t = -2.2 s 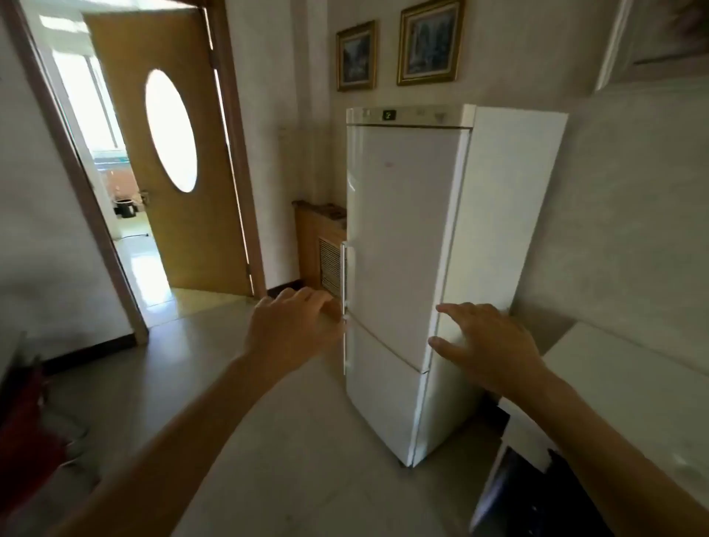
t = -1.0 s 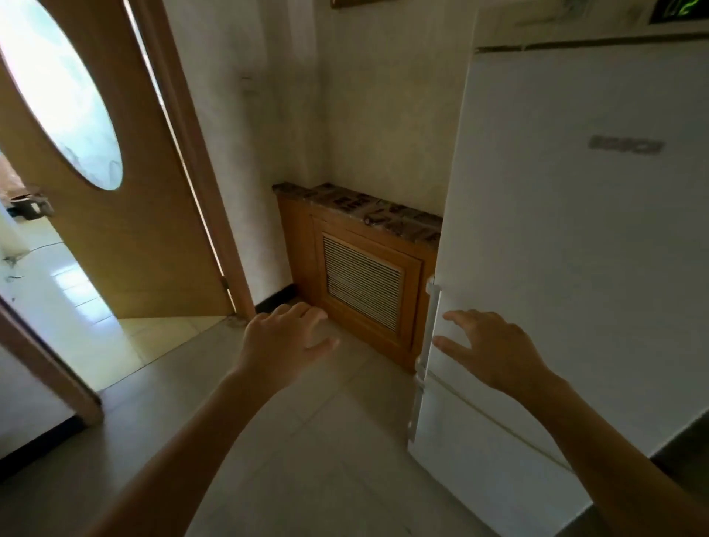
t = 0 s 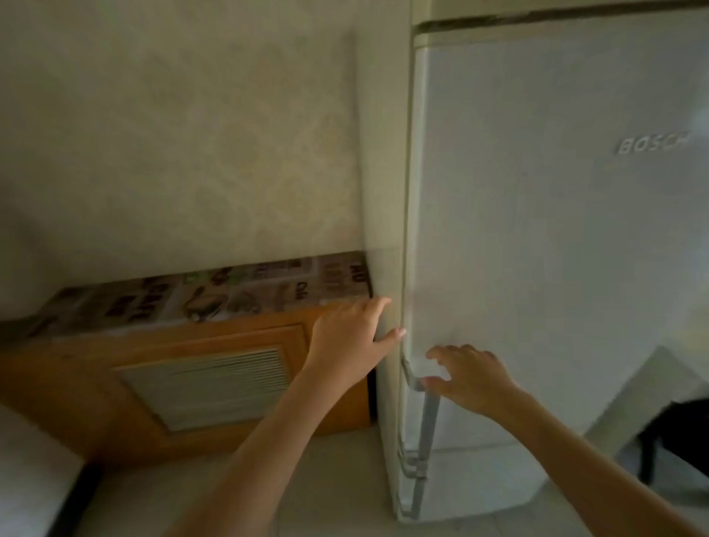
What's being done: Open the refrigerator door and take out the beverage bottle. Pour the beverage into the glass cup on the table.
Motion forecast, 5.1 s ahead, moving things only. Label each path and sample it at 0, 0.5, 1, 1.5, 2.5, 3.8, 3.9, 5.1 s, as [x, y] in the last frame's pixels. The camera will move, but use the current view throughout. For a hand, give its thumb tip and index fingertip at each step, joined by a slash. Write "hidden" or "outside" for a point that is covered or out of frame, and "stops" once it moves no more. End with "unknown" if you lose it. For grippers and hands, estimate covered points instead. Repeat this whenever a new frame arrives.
white upper refrigerator door: [537, 249] [554, 262] [558, 268] [569, 287] outside outside outside outside
left hand: [407, 324]/[390, 292] [423, 288]/[407, 270] [423, 282]/[409, 274] [450, 332]/[439, 318] outside outside outside unknown
right hand: [418, 375]/[426, 352] [395, 368]/[411, 378] [405, 367]/[417, 382] [432, 417]/[448, 437] outside outside outside unknown

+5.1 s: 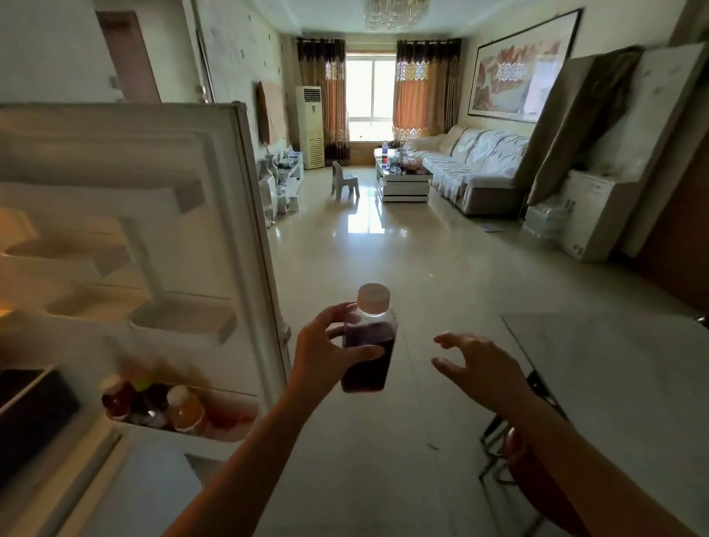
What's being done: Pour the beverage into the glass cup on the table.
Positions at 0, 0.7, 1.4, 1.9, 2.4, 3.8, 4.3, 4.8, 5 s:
clear bottle of dark red drink: [369, 347] [375, 275] [335, 230] [283, 225] [236, 225] [169, 238] stops
white bottle cap: [373, 297] [376, 249] [332, 210] [279, 206] [230, 203] [156, 211] [156, 205] stops
left hand: [380, 353]/[356, 307] [382, 281]/[364, 258] [343, 229]/[329, 215] [290, 220]/[276, 211] [244, 215]/[228, 210] [173, 222]/[159, 231] [173, 222]/[161, 225] stops
right hand: [431, 355]/[433, 335] [416, 277]/[417, 268] [355, 223]/[351, 222] [297, 212]/[293, 214] [243, 203]/[237, 205] [150, 219]/[150, 218] [155, 214]/[150, 216] [152, 217]/[155, 215] [151, 213]/[144, 216]

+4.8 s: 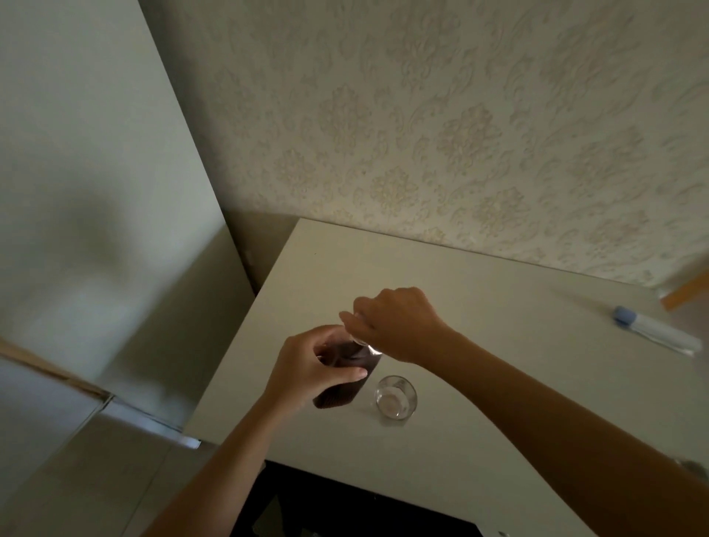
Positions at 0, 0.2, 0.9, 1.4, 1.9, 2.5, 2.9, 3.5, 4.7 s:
clear bottle of dark red drink: [345, 370] [341, 371] [323, 380] [331, 375] [335, 385] [332, 385] [328, 362] [337, 295] [332, 299]
white bottle cap: [361, 327] [355, 323] [339, 338] [424, 350] [432, 407] hidden hidden [432, 412] [432, 412]
small clear glass cup: [395, 399] [395, 399] [395, 399] [395, 399] [395, 399] [392, 399] [401, 371] [410, 300] [406, 316]
left hand: [367, 375]/[358, 343] [360, 372]/[351, 339] [337, 389]/[337, 351] [341, 385]/[339, 347] [343, 396]/[342, 359] [341, 399]/[339, 360] [339, 372]/[337, 337] [359, 303]/[363, 267] [346, 312]/[355, 289]
right hand: [345, 319]/[369, 323] [336, 314]/[340, 301] [322, 345]/[330, 311] [412, 357]/[421, 332] [424, 424]/[435, 401] [381, 426]/[392, 370] [390, 396]/[398, 338] [398, 327]/[411, 261] [396, 339]/[407, 285]

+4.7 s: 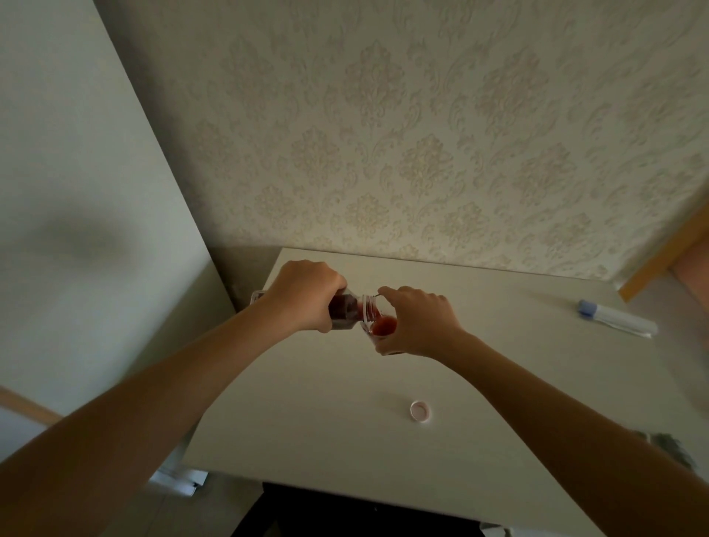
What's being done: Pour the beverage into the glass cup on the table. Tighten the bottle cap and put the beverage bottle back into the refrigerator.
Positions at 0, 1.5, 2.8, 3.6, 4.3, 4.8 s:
clear bottle of dark red drink: [314, 310] [321, 370] [338, 388] [347, 353] [365, 309] [357, 306]
white bottle cap: [421, 411] [421, 411] [416, 403] [390, 296] [382, 246] [374, 240]
small clear glass cup: [382, 320] [381, 371] [384, 390] stops
left hand: [327, 320]/[334, 300] [329, 377]/[316, 351] [344, 400]/[334, 368] [357, 361]/[345, 330] [378, 308]/[372, 274] [373, 302]/[365, 270]
right hand: [375, 340]/[380, 292] [368, 387]/[382, 348] [407, 423]/[416, 386] [380, 309]/[390, 297] [388, 265]/[364, 234] [367, 253]/[365, 233]

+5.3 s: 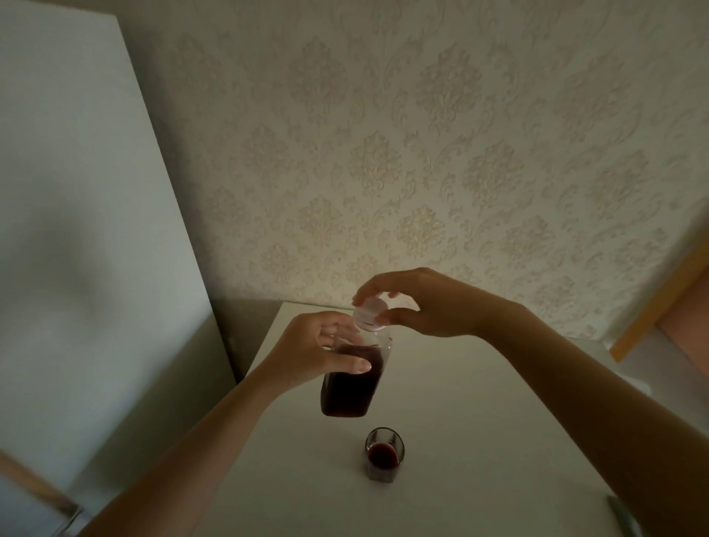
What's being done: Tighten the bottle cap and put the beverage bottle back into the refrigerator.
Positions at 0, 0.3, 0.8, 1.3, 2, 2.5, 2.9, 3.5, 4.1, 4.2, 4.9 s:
clear bottle of dark red drink: [356, 371] [360, 376] [345, 374] [336, 373] [298, 360] [258, 404] outside hidden hidden hidden hidden
white bottle cap: [372, 313] [375, 313] [362, 312] [346, 313] [305, 302] [254, 345] outside hidden hidden hidden hidden
left hand: [368, 365]/[362, 332] [372, 369]/[367, 334] [373, 363]/[356, 325] [359, 359]/[344, 325] [319, 347]/[298, 312] [283, 393]/[252, 358] outside unknown
right hand: [371, 312]/[350, 298] [355, 315]/[372, 301] [356, 289]/[363, 285] [340, 298]/[338, 303] [351, 300]/[364, 292] [334, 363]/[344, 331] outside/[253, 485] unknown

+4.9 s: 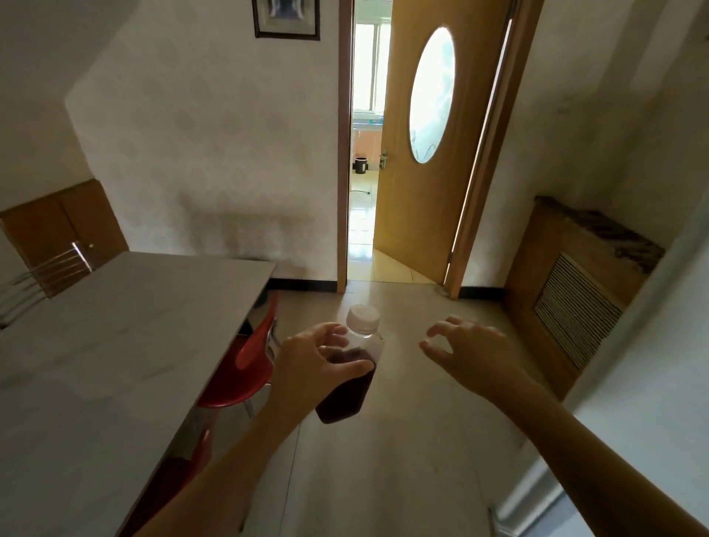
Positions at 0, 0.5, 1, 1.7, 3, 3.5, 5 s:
white upper refrigerator door: [648, 410] [648, 410] [648, 410] [648, 410] [648, 410] [648, 410] outside
clear bottle of dark red drink: [350, 371] [392, 282] [464, 250] [618, 263] [702, 304] [696, 293] [631, 215]
white bottle cap: [363, 318] [405, 241] [480, 214] [645, 234] outside outside hidden
left hand: [366, 364]/[346, 327] [399, 261]/[395, 248] [471, 232]/[473, 216] [614, 249]/[634, 234] [705, 317]/outside [705, 314]/outside [622, 237]/[656, 185]
right hand: [416, 343]/[423, 332] [430, 263]/[441, 263] [497, 239]/[506, 243] [632, 271]/[649, 282] [648, 313]/[660, 325] [630, 325]/[647, 336] [560, 322]/[591, 333]

